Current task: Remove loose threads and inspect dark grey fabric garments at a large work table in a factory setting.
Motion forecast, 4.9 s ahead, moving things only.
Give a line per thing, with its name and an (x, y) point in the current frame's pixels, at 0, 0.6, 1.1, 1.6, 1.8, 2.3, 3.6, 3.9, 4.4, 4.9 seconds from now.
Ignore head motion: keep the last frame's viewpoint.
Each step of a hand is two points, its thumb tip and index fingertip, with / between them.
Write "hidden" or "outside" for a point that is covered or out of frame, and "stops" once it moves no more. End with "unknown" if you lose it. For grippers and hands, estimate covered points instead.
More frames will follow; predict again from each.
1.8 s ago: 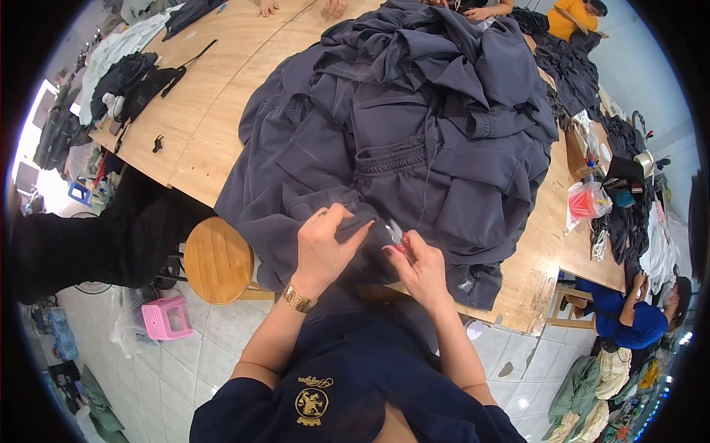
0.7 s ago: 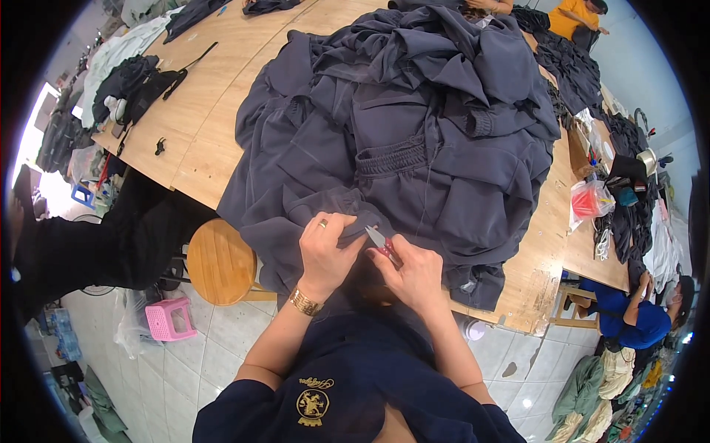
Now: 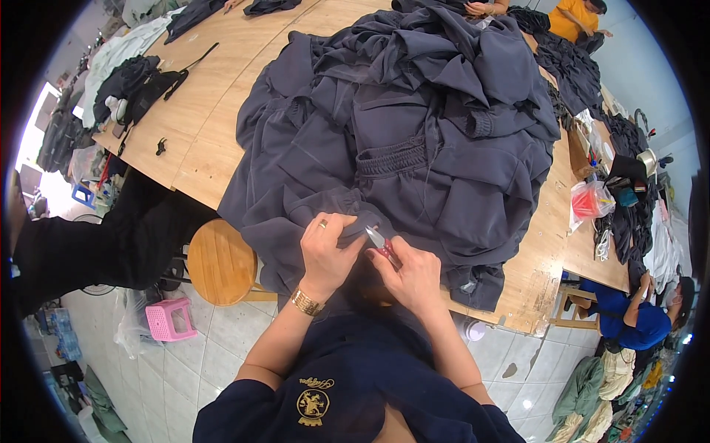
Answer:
red thread snips: (380, 244) (414, 224) (418, 248) (352, 216) (437, 159) (476, 231) (513, 234) (490, 223) (450, 194) (499, 190)
dark grey shorts: (346, 238) (354, 241) (342, 251) (323, 248) (302, 217) (366, 251) (384, 201) (377, 197) (371, 202) (400, 199)
left hand: (362, 233)/(352, 222) (372, 236)/(358, 209) (299, 210)/(277, 188) (284, 200)/(285, 200) (211, 181)/(202, 186) (314, 279)/(296, 270) (354, 273)/(344, 263) (348, 236)/(335, 219) (374, 108)/(383, 135) (407, 195)/(398, 140)
right hand: (371, 253)/(393, 261) (394, 231)/(409, 241) (397, 261)/(418, 263) (357, 222)/(372, 216) (385, 173)/(413, 188) (461, 233)/(471, 241) (489, 233)/(493, 237) (473, 214)/(476, 207) (416, 198)/(443, 213) (454, 190)/(483, 215)

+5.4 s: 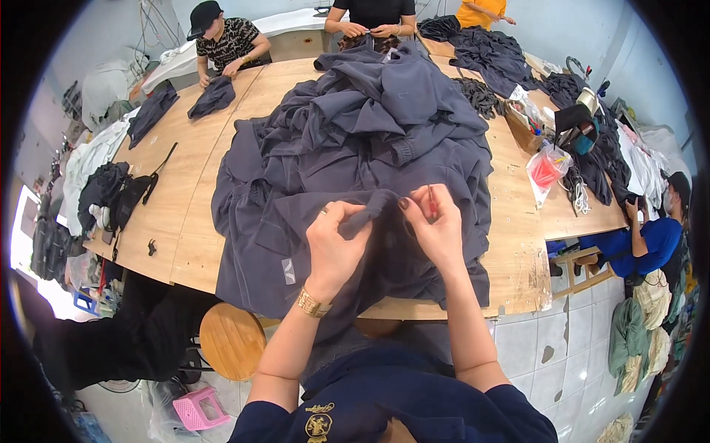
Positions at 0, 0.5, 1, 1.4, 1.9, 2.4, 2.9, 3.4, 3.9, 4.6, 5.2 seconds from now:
red thread snips: (432, 203) (388, 239) (385, 237) (396, 221) (404, 221) (376, 236) (319, 262) (348, 264) (353, 261) (342, 277) (341, 275)
dark grey shorts: (361, 244) (352, 243) (352, 243) (341, 248) (335, 260) (330, 255) (317, 271) (327, 274) stops
left hand: (368, 222)/(363, 212) (360, 223)/(357, 215) (355, 231)/(358, 217) (350, 213)/(343, 195) (330, 263)/(299, 251) (315, 279)/(305, 268) (270, 268)/(259, 271) (323, 276)/(305, 246) (320, 276)/(313, 267) (316, 278)/(318, 256) (318, 281)/(321, 259)
right hand: (402, 206)/(418, 212) (380, 248)/(403, 259) (377, 248)/(401, 257) (386, 234)/(408, 245) (394, 227)/(403, 231) (356, 248)/(349, 237) (317, 271)/(316, 274) (339, 275)/(339, 281) (340, 273)/(338, 265) (336, 290)/(362, 286) (337, 288)/(361, 284)

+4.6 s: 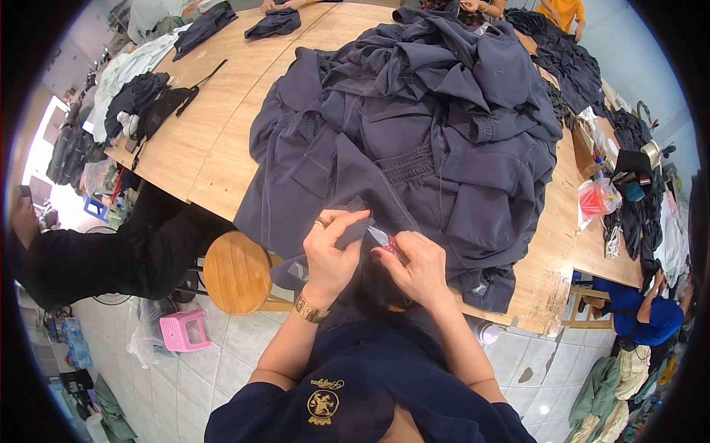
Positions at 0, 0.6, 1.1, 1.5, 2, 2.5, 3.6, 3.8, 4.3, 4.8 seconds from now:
red thread snips: (384, 240) (383, 238) (412, 226) (470, 197) (466, 199) (467, 198) (458, 241) (374, 192) (471, 230) (449, 269)
dark grey shorts: (357, 233) (357, 232) (363, 240) (366, 242) (249, 26) (241, 59) stops
dark grey shorts: (422, 199) (422, 199) (422, 199) (422, 199) (422, 199) (422, 199) (410, 341) (462, 323) (390, 218) (362, 229)
left hand: (355, 233)/(366, 211) (356, 237)/(368, 215) (360, 243)/(354, 205) (359, 258)/(359, 224) outside (322, 159)/(305, 152) (110, 377)/(64, 295) (113, 289)/(113, 159) (305, 189)/(286, 166) (351, 209)/(358, 210)
right hand: (374, 252)/(401, 256) (375, 250)/(401, 253) (402, 237)/(424, 245) (461, 203)/(464, 216) (457, 200)/(463, 216) (457, 200)/(462, 216) (464, 211)/(437, 218) (354, 220)/(363, 223) (449, 219)/(459, 217) (430, 257)/(438, 263)

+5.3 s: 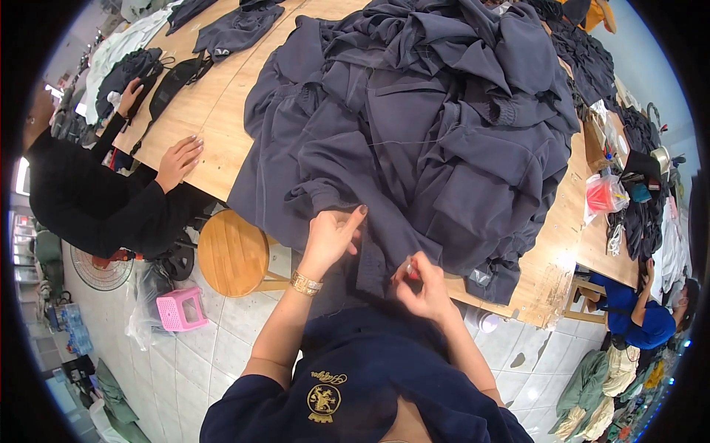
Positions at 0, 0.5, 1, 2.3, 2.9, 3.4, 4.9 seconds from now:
red thread snips: (410, 269) (424, 217) (410, 235) (400, 232) (399, 235) (399, 233) (386, 233)
left hand: (366, 212)/(356, 232) (343, 218)/(352, 202) (368, 226)/(384, 227) (356, 226)/(371, 215) (356, 224)/(367, 220) (361, 225)/(370, 227) (376, 231)/(379, 222)
right hand: (403, 276)/(410, 271) (398, 231)/(409, 221) (401, 238)/(403, 227) (395, 244)/(418, 246) (395, 247)/(417, 250) (394, 245)/(413, 250) (402, 234)/(406, 221)

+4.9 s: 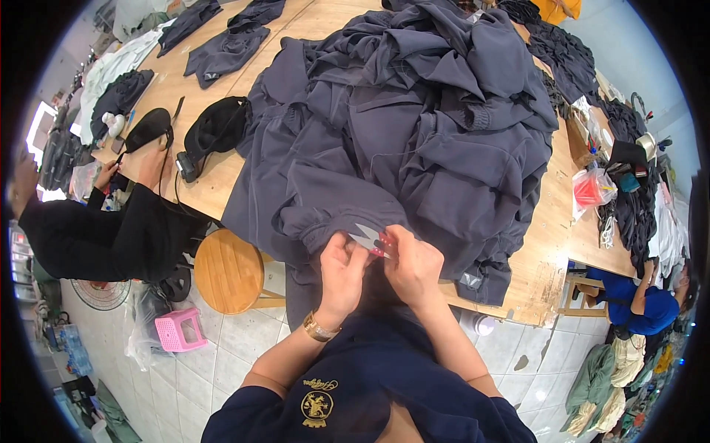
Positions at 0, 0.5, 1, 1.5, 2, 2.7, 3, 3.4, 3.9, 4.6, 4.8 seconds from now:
red thread snips: (373, 241) (402, 225) (395, 234) (395, 233) (392, 232) (396, 229) (396, 227) (399, 226) (391, 233) stops
left hand: (363, 240)/(365, 231) (351, 229)/(362, 213) (347, 230)/(355, 214) (348, 232)/(354, 215) (348, 233)/(351, 214) (347, 229)/(353, 213) stops
right hand: (388, 241)/(391, 228) (399, 234)/(404, 233) (385, 244)/(403, 240) (386, 243)/(402, 242) (384, 243)/(399, 242) (383, 238)/(402, 233) (384, 237)/(401, 230) (389, 236)/(406, 236) stops

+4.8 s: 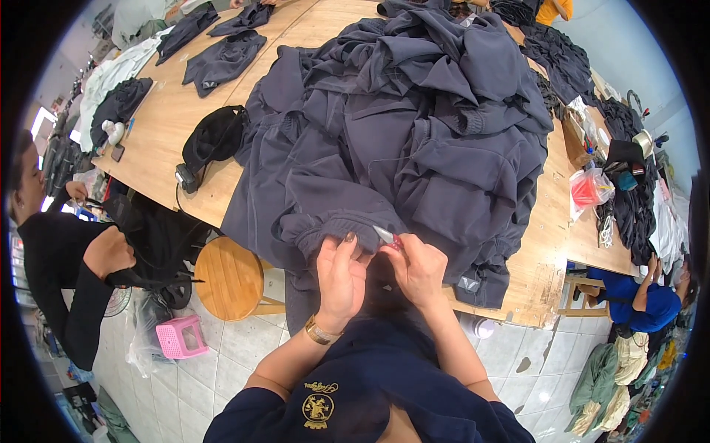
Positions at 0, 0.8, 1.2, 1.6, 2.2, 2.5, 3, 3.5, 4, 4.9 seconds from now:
red thread snips: (389, 238) (371, 247) (405, 239) (390, 247) (386, 247) (400, 242) (394, 271) (402, 252) (421, 233) (389, 248)
left hand: (348, 238)/(353, 223) (369, 251)/(371, 239) (351, 232)/(360, 223) (344, 232)/(355, 226) (344, 237)/(354, 226) (346, 235)/(353, 227) (346, 234)/(355, 233) (358, 237)/(369, 242) (360, 235)/(369, 232) (340, 228)/(352, 220)
right hand: (381, 249)/(400, 244) (386, 242)/(386, 232) (389, 244)/(395, 236) (379, 257)/(398, 258) (375, 253)/(392, 256) (385, 248)/(394, 248) (377, 257)/(377, 246) (384, 245)/(382, 239) (393, 252)/(395, 259) (377, 258)/(398, 256)

